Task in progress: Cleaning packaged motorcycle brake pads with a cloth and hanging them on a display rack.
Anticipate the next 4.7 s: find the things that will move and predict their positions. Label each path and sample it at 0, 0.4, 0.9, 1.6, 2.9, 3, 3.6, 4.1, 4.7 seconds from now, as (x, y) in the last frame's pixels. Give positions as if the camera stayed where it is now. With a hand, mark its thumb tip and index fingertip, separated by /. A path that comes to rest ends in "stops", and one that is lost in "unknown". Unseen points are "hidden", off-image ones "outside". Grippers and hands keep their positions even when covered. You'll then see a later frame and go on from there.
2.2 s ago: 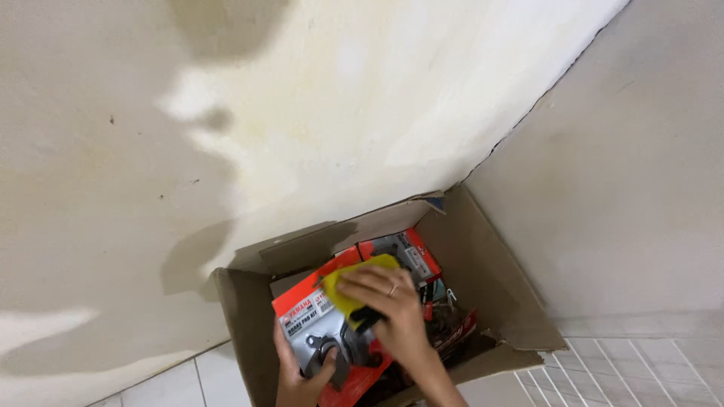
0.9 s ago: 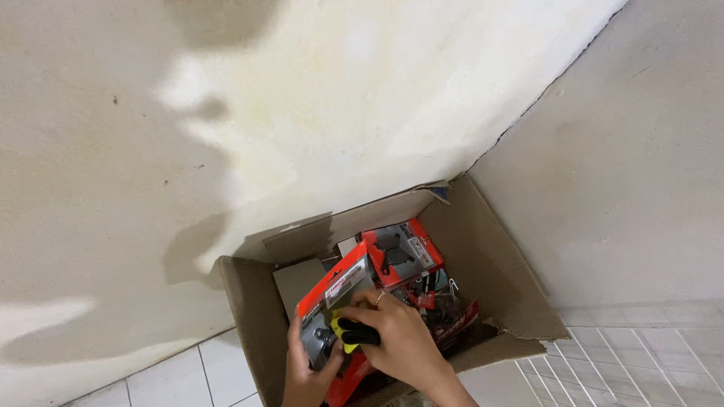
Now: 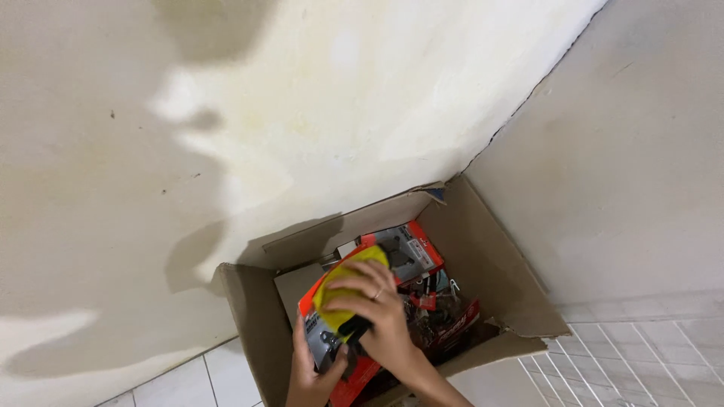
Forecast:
red and silver Yamaha brake pad package: (343, 324) (325, 320) (338, 323) (341, 325) (315, 315) (317, 316) (315, 313) (312, 304) (297, 306)
yellow and black cloth: (348, 293) (357, 301) (364, 290) (354, 299) (397, 340) (396, 340) (395, 336) (382, 369) (377, 369)
left hand: (345, 354)/(305, 313) (330, 349)/(274, 312) (339, 355)/(295, 312) (346, 351)/(307, 308) (323, 339)/(278, 308) (326, 342)/(284, 310) (325, 340)/(294, 314) (318, 334)/(307, 321) (309, 331)/(291, 313)
right hand: (328, 305)/(331, 299) (354, 328)/(334, 313) (365, 304)/(364, 284) (376, 326)/(347, 300) (391, 334)/(398, 297) (390, 336)/(396, 302) (394, 331)/(405, 302) (388, 371)/(379, 340) (382, 367)/(370, 336)

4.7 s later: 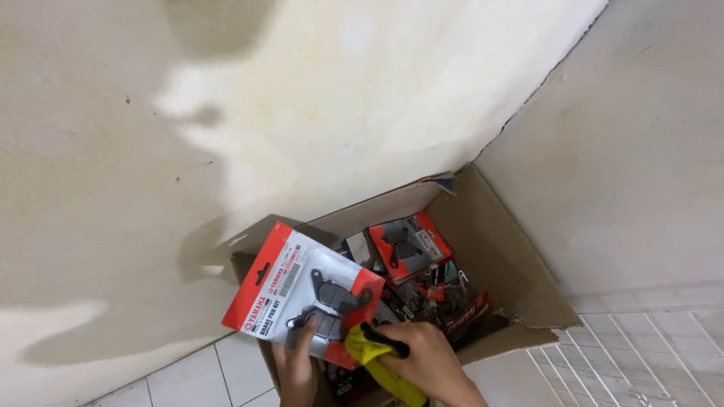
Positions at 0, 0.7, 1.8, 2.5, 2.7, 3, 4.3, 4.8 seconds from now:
red and silver Yamaha brake pad package: (303, 300) (356, 330) (343, 315) (333, 313) (331, 305) (330, 301) (344, 319) (343, 314)
yellow and black cloth: (381, 362) (357, 316) (335, 293) (376, 251) (392, 257) (417, 255) (382, 265) (378, 276)
left hand: (314, 324)/(297, 307) (321, 331)/(329, 310) (301, 301)/(323, 291) (334, 326)/(289, 292) (325, 317)/(278, 285) (320, 316)/(263, 292) (341, 329)/(294, 291) (337, 327)/(287, 292)
right hand: (386, 361)/(375, 330) (365, 312)/(363, 281) (335, 314)/(317, 320) (375, 270)/(368, 245) (382, 265)/(385, 266) (417, 268)/(411, 272) (392, 260)/(401, 239) (385, 269)/(392, 247)

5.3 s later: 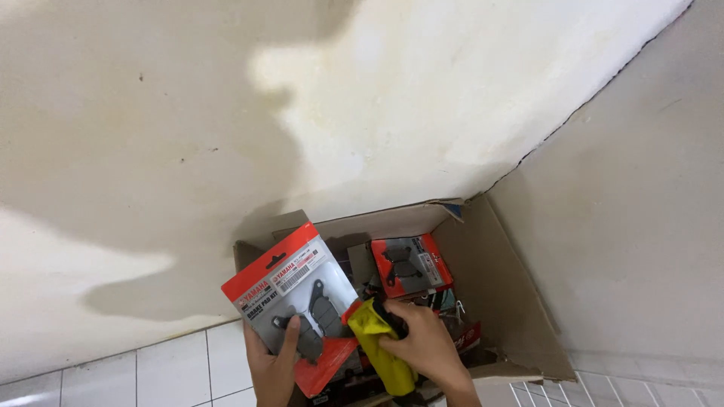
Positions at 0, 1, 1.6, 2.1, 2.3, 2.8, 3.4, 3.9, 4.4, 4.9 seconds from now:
red and silver Yamaha brake pad package: (300, 309) (294, 309) (349, 332) (350, 348) (341, 340) (339, 324) (360, 334) (366, 339) (356, 321) (348, 322)
yellow and black cloth: (382, 345) (357, 363) (394, 282) (362, 287) (341, 303) (368, 298) (361, 309) (375, 297) (328, 338) (358, 303)
left hand: (296, 322)/(262, 303) (294, 326)/(249, 308) (340, 356)/(302, 310) (355, 360)/(322, 300) (345, 370)/(330, 305) (339, 362)/(296, 296) (354, 363)/(333, 299) (362, 369)/(334, 303) (353, 367)/(317, 302) (358, 368)/(308, 299)
right hand: (387, 344)/(386, 307) (360, 370)/(350, 338) (412, 308)/(397, 265) (370, 311)/(337, 292) (339, 324)/(315, 326) (389, 321)/(349, 308) (355, 342)/(340, 305) (393, 333)/(367, 286) (356, 357)/(336, 303) (365, 345)/(346, 307)

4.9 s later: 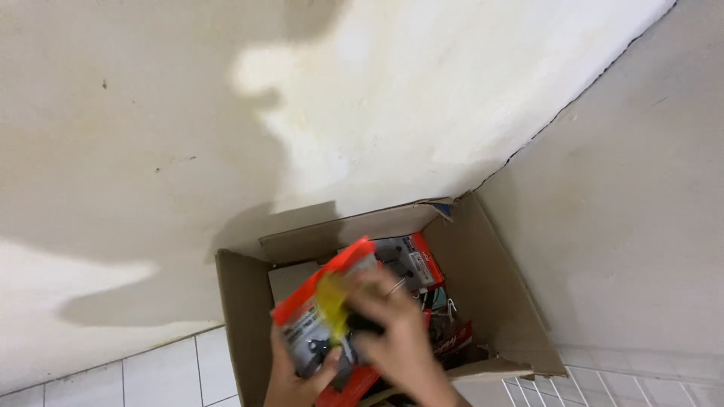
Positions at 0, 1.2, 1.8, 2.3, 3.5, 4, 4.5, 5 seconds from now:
red and silver Yamaha brake pad package: (334, 323) (325, 302) (298, 300) (301, 308) (338, 308) (348, 322) (337, 338) (344, 344)
yellow and black cloth: (342, 306) (326, 340) (325, 367) (360, 348) (340, 331) (350, 319) (360, 277) (360, 288)
left hand: (346, 369)/(292, 302) (284, 351)/(303, 345) (276, 333)/(295, 316) (262, 337)/(281, 315) (308, 329)/(329, 318) (316, 336)/(332, 320) (317, 343)/(301, 300) (321, 337)/(315, 302)
right hand: (350, 348)/(329, 311) (342, 366)/(327, 319) (340, 391)/(331, 362) (368, 365)/(352, 335) (347, 329)/(358, 300) (352, 336)/(342, 299) (341, 303)/(339, 289) (350, 309)/(343, 289)

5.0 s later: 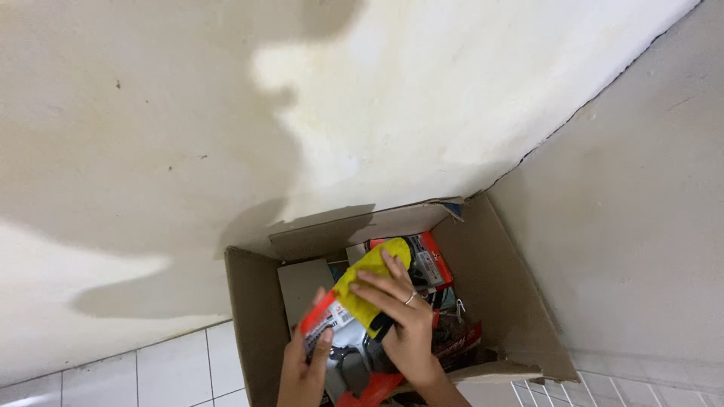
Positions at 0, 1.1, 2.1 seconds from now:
red and silver Yamaha brake pad package: (353, 341) (351, 327) (330, 316)
yellow and black cloth: (371, 286) (361, 300) (351, 322)
left hand: (330, 333)/(325, 298) (334, 369)/(332, 315) (289, 324)/(307, 314)
right hand: (360, 307)/(353, 287) (341, 321)/(339, 307) (354, 328)/(346, 295)

